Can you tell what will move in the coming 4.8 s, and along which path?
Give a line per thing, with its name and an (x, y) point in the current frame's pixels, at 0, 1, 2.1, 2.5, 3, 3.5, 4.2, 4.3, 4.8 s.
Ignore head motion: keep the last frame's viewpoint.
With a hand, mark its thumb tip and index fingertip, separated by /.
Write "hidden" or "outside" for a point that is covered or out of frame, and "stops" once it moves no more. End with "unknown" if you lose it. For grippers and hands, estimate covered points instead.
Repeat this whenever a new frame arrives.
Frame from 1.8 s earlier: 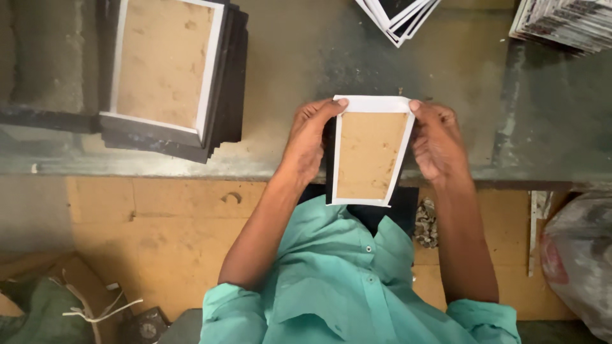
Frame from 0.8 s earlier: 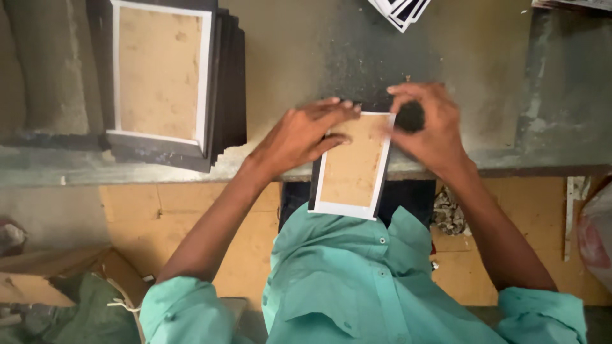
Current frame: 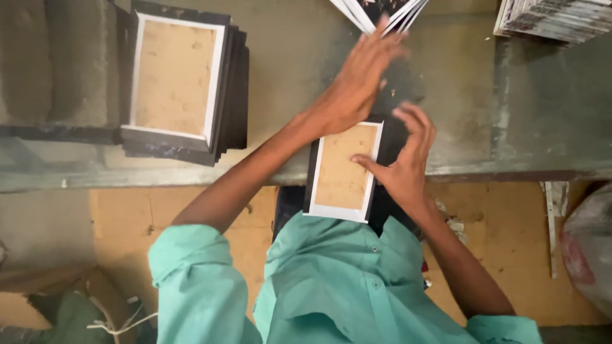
black clock-print cover board: (344, 169) (399, 84) (363, 135) (367, 137) (356, 141) (353, 145) (344, 143) (344, 145) (341, 165)
left hand: (385, 77)/(405, 47) (318, 86)/(324, 53) (334, 88)/(344, 112) (349, 92)/(361, 95) (331, 83)/(345, 114) (337, 94)/(350, 111) (314, 100)/(321, 88) (323, 108)/(329, 82) (332, 153)/(339, 133)
right hand: (354, 157)/(398, 111) (419, 121)/(450, 68) (416, 80)/(403, 85) (409, 86)/(402, 85) (391, 89)/(382, 89) (385, 95)/(376, 92) (371, 108)/(372, 97) (371, 107)/(375, 102) (349, 164)/(343, 114)

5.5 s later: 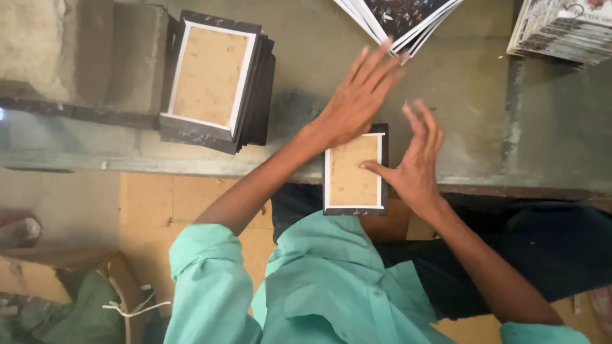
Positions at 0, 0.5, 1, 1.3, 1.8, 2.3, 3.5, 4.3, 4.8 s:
black clock-print cover board: (356, 170) (354, 166) (198, 44) (195, 68) stops
black clock-print cover board: (400, 11) (400, 11) (400, 11) (400, 11) outside outside (430, 8) (366, 158) (371, 132)
left hand: (372, 92)/(401, 63) (397, 82)/(387, 65) (224, 114)/(218, 88) (314, 65)/(320, 30) (368, 35)/(370, 33) outside outside (334, 167)/(359, 139) (337, 119)/(354, 90)
right hand: (363, 165)/(408, 112) (355, 183)/(407, 115) (414, 133)/(484, 93) (415, 115)/(473, 68) (428, 106)/(471, 68) (440, 104)/(480, 68) (440, 114)/(480, 45) (408, 149)/(409, 134) (405, 108)/(396, 89)

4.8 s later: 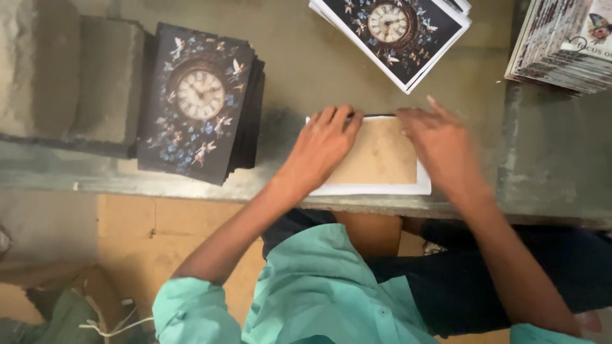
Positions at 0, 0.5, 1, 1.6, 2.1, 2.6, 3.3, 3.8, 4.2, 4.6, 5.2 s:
black clock-print cover board: (371, 153) (369, 156) (373, 146) (371, 166) (383, 142) (372, 146) (369, 151) (376, 145) (376, 145) (384, 139) (374, 162)
left hand: (337, 139)/(355, 111) (330, 151)/(348, 130) (373, 111)/(356, 101) (338, 144)/(362, 94) (346, 129)/(363, 104) (337, 147)/(349, 129) (327, 169)/(307, 127) (321, 157)/(381, 119) (437, 249)/(435, 178) (358, 131)/(352, 106) (350, 115)/(364, 118)
right hand: (406, 130)/(398, 112) (362, 164)/(373, 117) (361, 167)/(416, 97) (417, 158)/(420, 131) (413, 123)/(413, 100) (364, 164)/(387, 112) (378, 169)/(415, 119) (502, 159)/(435, 104) (520, 141)/(446, 93) (387, 181)/(454, 101) (414, 139)/(423, 103)

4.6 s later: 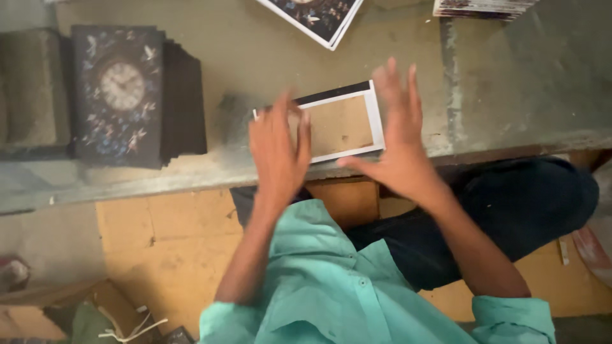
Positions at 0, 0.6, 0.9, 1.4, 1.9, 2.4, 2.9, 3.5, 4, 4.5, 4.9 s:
black clock-print cover board: (320, 124) (326, 149) (341, 146) (339, 151) (317, 176) (319, 170) (321, 168) (322, 175) (331, 155) (337, 139) (339, 151)
left hand: (305, 122)/(293, 99) (292, 108)/(310, 109) (299, 93)/(318, 108) (311, 96)/(323, 104) (308, 126)/(313, 110) (317, 150)/(321, 128) (324, 74)/(330, 47) (381, 94)/(404, 74) (344, 114)/(336, 114) (306, 113)/(314, 102) (300, 111)/(322, 122)
right hand: (336, 165)/(380, 74) (368, 120)/(372, 83) (393, 83)/(384, 88) (385, 93)/(382, 90) (358, 127)/(357, 120) (329, 162)/(322, 120) (329, 156)/(324, 141) (325, 156)/(394, 93) (337, 167)/(387, 87) (369, 126)/(371, 95) (378, 105)/(364, 114)

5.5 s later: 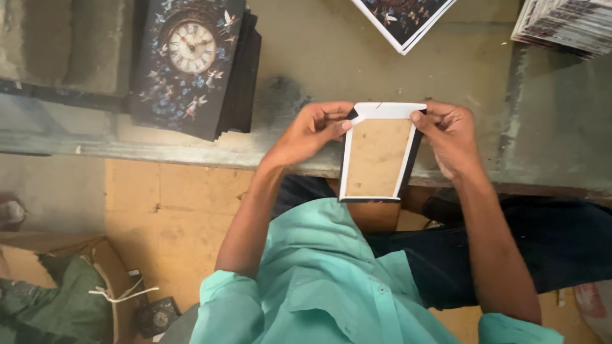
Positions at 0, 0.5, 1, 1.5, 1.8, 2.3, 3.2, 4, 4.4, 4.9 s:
black clock-print cover board: (380, 153) (360, 160) (365, 161) (360, 161) (362, 165) (364, 166) (193, 65) stops
black clock-print cover board: (402, 13) (402, 13) (402, 13) (402, 13) (402, 13) (402, 13) (402, 13) outside outside outside
left hand: (352, 122)/(364, 110) (352, 139)/(356, 89) (363, 146)/(367, 126) (348, 18)/outside (389, 90)/(420, 64) (451, 106)/(475, 84) (167, 90)/(113, 61) outside/(388, 3) (398, 37)/(396, 18) (392, 7)/(388, 8)
right hand: (412, 115)/(405, 110) (395, 128)/(393, 117) (375, 151)/(374, 117) (367, 173)/(369, 147) (360, 169)/(420, 107) (358, 165)/(449, 105) (396, 147)/(410, 137) (410, 123)/(411, 113) (415, 79)/(432, 47) (404, 58)/(431, 17)

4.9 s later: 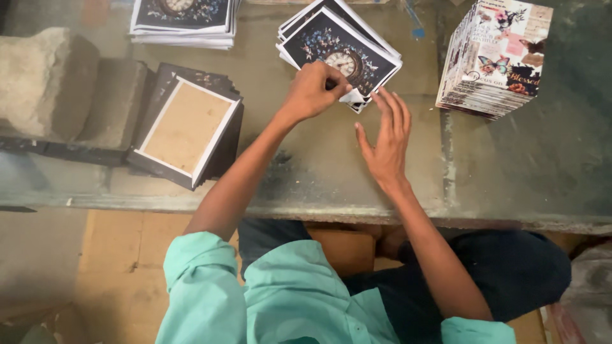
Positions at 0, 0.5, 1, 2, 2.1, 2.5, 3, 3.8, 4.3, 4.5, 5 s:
black clock-print cover board: (341, 57) (334, 27) (334, 190) (330, 192) (328, 188) (333, 184) (327, 187) (332, 188) (334, 184) (340, 201) (348, 188)
left hand: (348, 88)/(346, 89) (348, 27)/(343, 25) (292, 123)/(305, 130) (311, 190)/(326, 164) (301, 180)/(325, 155) (314, 186)/(326, 163) (328, 186)/(323, 170) (322, 156)/(308, 153) (292, 171)/(305, 130) (316, 195)/(338, 168) (316, 179)/(329, 162)
right hand: (360, 124)/(377, 96) (350, 132)/(361, 110) (370, 202)/(371, 151) (350, 183)/(354, 159) (347, 177)/(352, 153) (352, 184)/(349, 165) (339, 197)/(375, 155) (332, 204)/(351, 169) (366, 211)/(364, 199) (370, 201)/(373, 182) (370, 177)/(366, 170)

